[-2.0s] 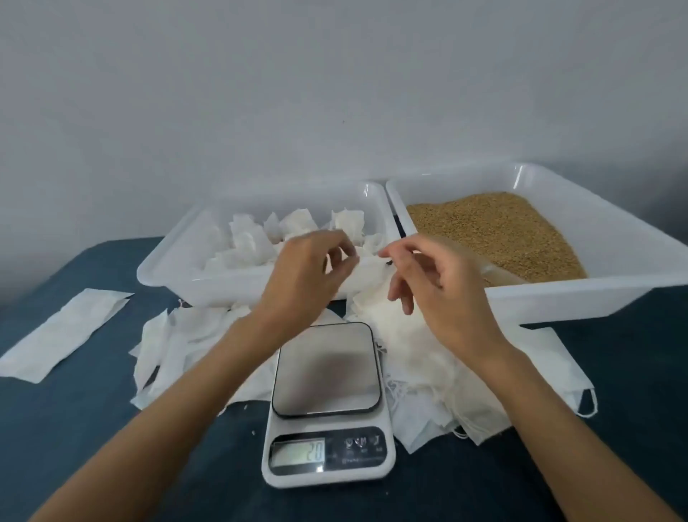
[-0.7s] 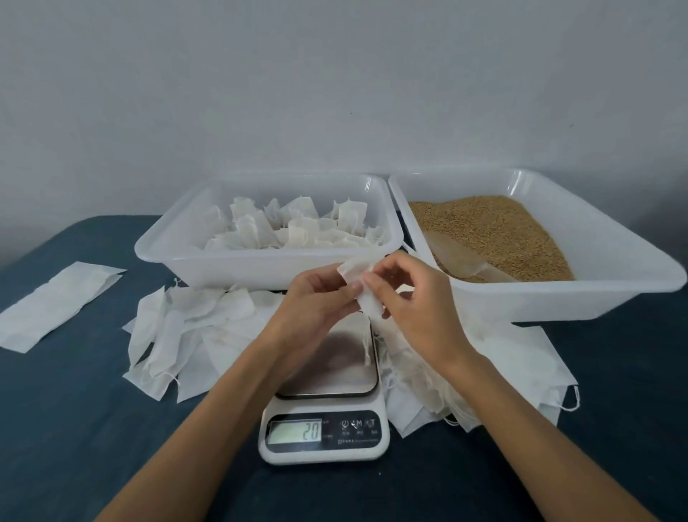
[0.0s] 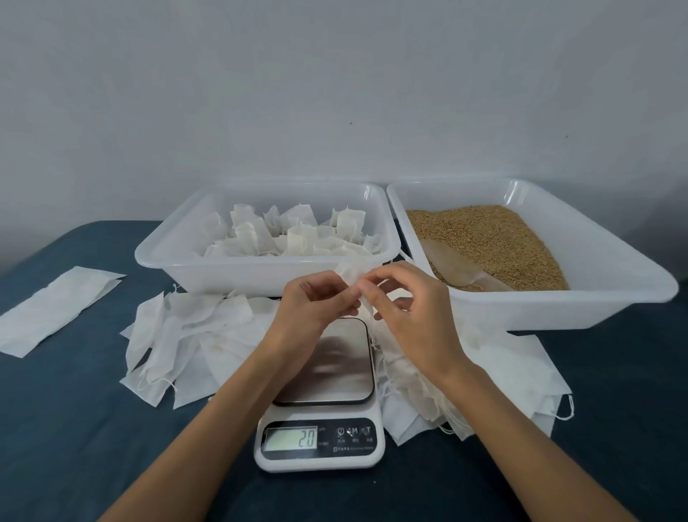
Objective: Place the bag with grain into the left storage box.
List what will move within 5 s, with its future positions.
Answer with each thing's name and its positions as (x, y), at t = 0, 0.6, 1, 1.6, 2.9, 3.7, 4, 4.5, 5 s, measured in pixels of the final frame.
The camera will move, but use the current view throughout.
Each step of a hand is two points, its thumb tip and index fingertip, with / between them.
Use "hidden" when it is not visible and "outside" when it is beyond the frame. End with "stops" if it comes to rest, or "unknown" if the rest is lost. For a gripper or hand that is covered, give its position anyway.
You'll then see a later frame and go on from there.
white drawstring filter bag: (357, 276) (365, 286) (363, 265) (352, 269) (343, 272) (346, 272) (344, 281) (340, 277) (329, 288)
left hand: (358, 289)/(356, 301) (358, 284)/(370, 278) (363, 291)/(368, 280) (340, 283)/(346, 273) (317, 265)/(322, 244) (320, 265)/(321, 241) (321, 264)/(321, 243) (315, 259)/(317, 244) (300, 249)/(299, 244)
right hand: (362, 283)/(363, 283) (371, 280)/(372, 283) (362, 279)/(364, 282) (382, 270)/(386, 267) (380, 269)/(371, 268) (389, 259)/(367, 294) (408, 253)/(333, 274) (416, 243)/(349, 289) (417, 237)/(347, 278)

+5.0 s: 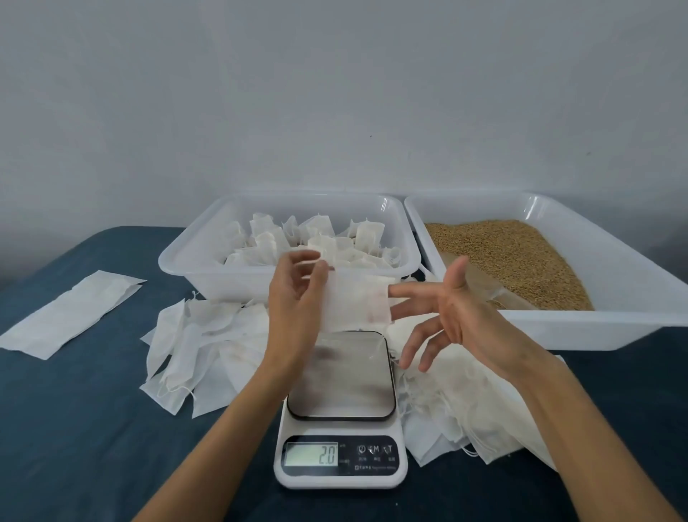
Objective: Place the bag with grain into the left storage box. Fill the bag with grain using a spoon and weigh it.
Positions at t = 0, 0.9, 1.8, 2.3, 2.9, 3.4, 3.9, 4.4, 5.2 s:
white drawstring filter bag: (354, 301) (367, 334) (360, 336) (360, 336) (360, 335) (360, 332) (363, 337) (369, 338) (364, 348)
clear plastic scoop: (484, 287) (484, 287) (533, 239) (500, 258) (503, 252) (485, 238) (411, 276) (424, 276) (413, 286)
left hand: (323, 261)/(322, 256) (404, 327)/(383, 313) (398, 326)/(376, 303) (396, 328)/(377, 302) (398, 327)/(377, 301) (396, 327)/(378, 299) (398, 326)/(382, 296) (398, 334)/(381, 307) (399, 327)/(384, 304)
right hand: (450, 255)/(372, 293) (385, 211)/(385, 272) (568, 250)/(569, 247) (526, 258)/(518, 261) (528, 262)/(536, 256) (512, 253)/(508, 242) (456, 274)/(437, 259) (475, 260)/(451, 241) (471, 259)/(442, 242)

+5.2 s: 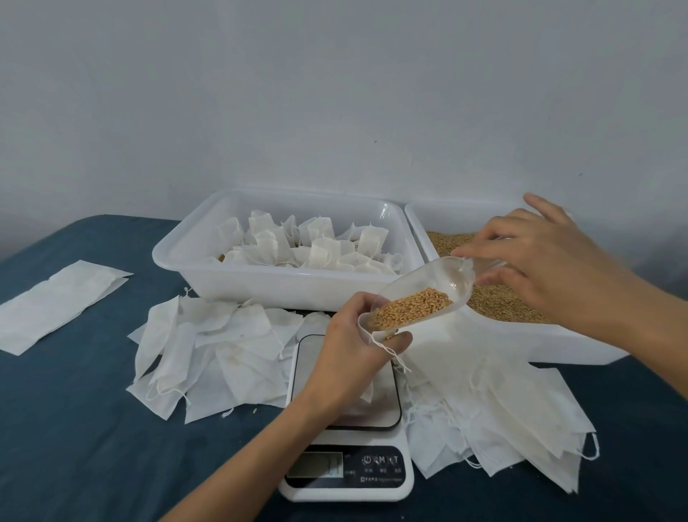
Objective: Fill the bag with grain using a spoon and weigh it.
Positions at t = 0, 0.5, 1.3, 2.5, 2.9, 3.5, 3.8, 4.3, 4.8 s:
white drawstring filter bag: (371, 355) (371, 355) (370, 358) (364, 364) (363, 363) (364, 364) (362, 365) (361, 367) (367, 362)
clear plastic scoop: (425, 294) (425, 295) (424, 295) (422, 297) (421, 293) (422, 295) (421, 297) (477, 264) (491, 299)
left hand: (407, 335)/(393, 312) (406, 336)/(395, 315) (405, 337)/(393, 314) (401, 335)/(391, 313) (402, 334)/(391, 311) (402, 335)/(391, 311) (400, 332)/(390, 310) (391, 312)/(385, 305) (380, 321)/(384, 300)
right hand: (483, 270)/(454, 252) (479, 270)/(450, 249) (480, 275)/(454, 256) (480, 288)/(456, 267) (480, 272)/(449, 255) (483, 275)/(454, 258) (477, 284)/(453, 266) (504, 289)/(506, 275) (520, 311)/(521, 302)

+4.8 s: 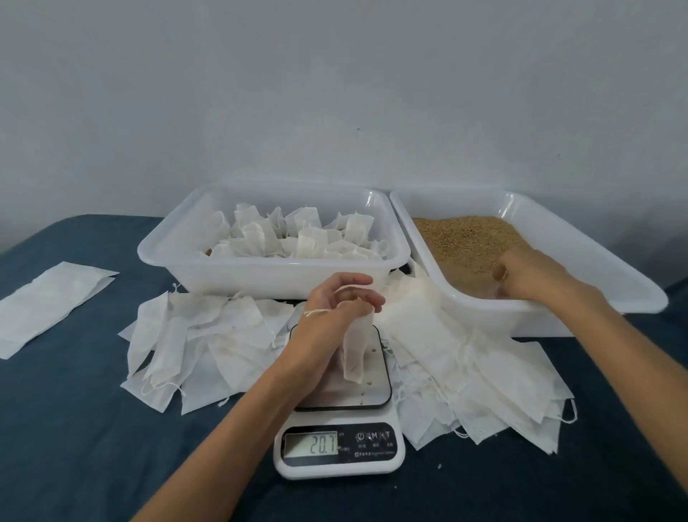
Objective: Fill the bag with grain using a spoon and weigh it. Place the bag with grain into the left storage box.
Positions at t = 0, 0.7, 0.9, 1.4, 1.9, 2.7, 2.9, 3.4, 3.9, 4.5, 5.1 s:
white drawstring filter bag: (355, 342) (285, 234) (273, 226) stops
white drawstring filter bag: hidden hidden hidden hidden hidden (395, 290) (418, 309) (390, 298) (399, 288) (388, 282) (381, 270)
clear plastic scoop: (475, 280) (534, 279) stops
left hand: (368, 305)/(371, 285) (271, 214)/(287, 187) (257, 212)/(271, 191) (279, 223)/(287, 203) (406, 342)/(434, 336) (381, 280)/(388, 310) (409, 302)/(427, 332) (389, 281)/(395, 283) (404, 315)/(397, 304) (386, 284)/(398, 291) (374, 293)/(389, 273)
right hand: (503, 290)/(504, 281) (411, 264)/(404, 268) (423, 258)/(413, 265) (454, 240)/(443, 243) (466, 235)/(453, 239) (465, 237)/(454, 241) (464, 237)/(452, 241) (416, 276)/(419, 247) (404, 275)/(413, 271) (404, 282)/(390, 285) (413, 265)/(412, 266)

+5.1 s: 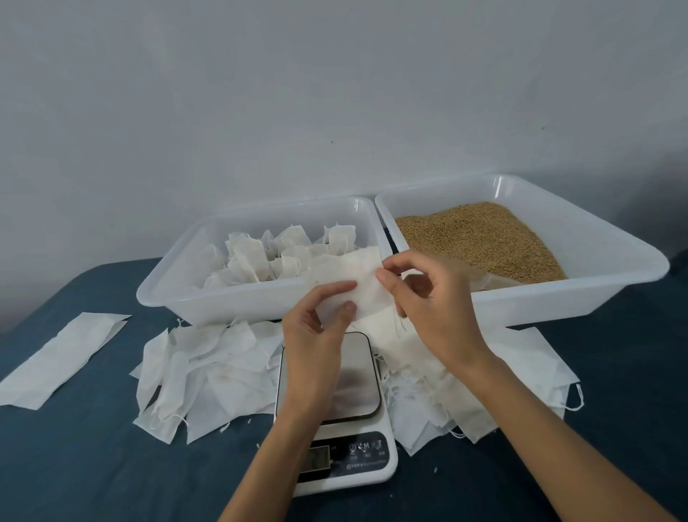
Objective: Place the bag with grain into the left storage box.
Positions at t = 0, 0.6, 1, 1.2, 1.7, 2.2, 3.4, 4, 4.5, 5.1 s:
white drawstring filter bag: (350, 282) (357, 280) (353, 282) (346, 282) (347, 295) (345, 294) (351, 322) (338, 325) (329, 332) (326, 332)
clear plastic scoop: (473, 278) (473, 278) (473, 278) (473, 278) (473, 278) (473, 278) (473, 278) (473, 278) (473, 278) (469, 257)
left hand: (351, 304)/(358, 283) (332, 298)/(333, 277) (324, 299)/(327, 278) (324, 300)/(329, 280) (320, 302)/(324, 283) (317, 301)/(321, 280) (355, 345)/(359, 297) (383, 327)/(352, 297) (360, 322)/(344, 304) (356, 322)/(340, 305)
right hand: (380, 272)/(379, 273) (381, 269)/(381, 291) (379, 273)/(378, 289) (365, 282)/(368, 307) (389, 281)/(372, 323) (395, 273)/(350, 300) (411, 264)/(346, 310) (380, 286)/(328, 317) (466, 266)/(471, 247) (496, 274)/(498, 267)

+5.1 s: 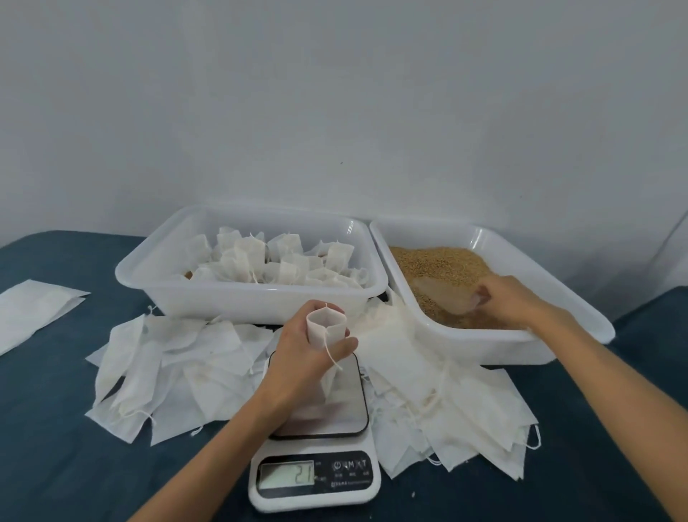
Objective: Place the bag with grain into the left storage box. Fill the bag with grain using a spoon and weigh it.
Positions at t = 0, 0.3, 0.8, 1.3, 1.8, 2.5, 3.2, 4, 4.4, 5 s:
clear plastic scoop: (451, 296) (484, 282) (447, 293) (444, 279) (382, 287) (379, 299) (376, 300) (366, 294) stops
left hand: (357, 340)/(343, 320) (354, 338)/(341, 319) (349, 337)/(334, 316) (351, 338)/(337, 319) (359, 343)/(345, 323) (358, 347)/(343, 319) (367, 353)/(351, 318) (360, 343)/(346, 312) stops
right hand: (472, 316)/(475, 309) (519, 286)/(513, 278) (479, 298)/(477, 296) (467, 299)/(470, 290) (422, 289)/(402, 272) (423, 290)/(401, 263) (423, 290)/(399, 263) (422, 274)/(393, 256) stops

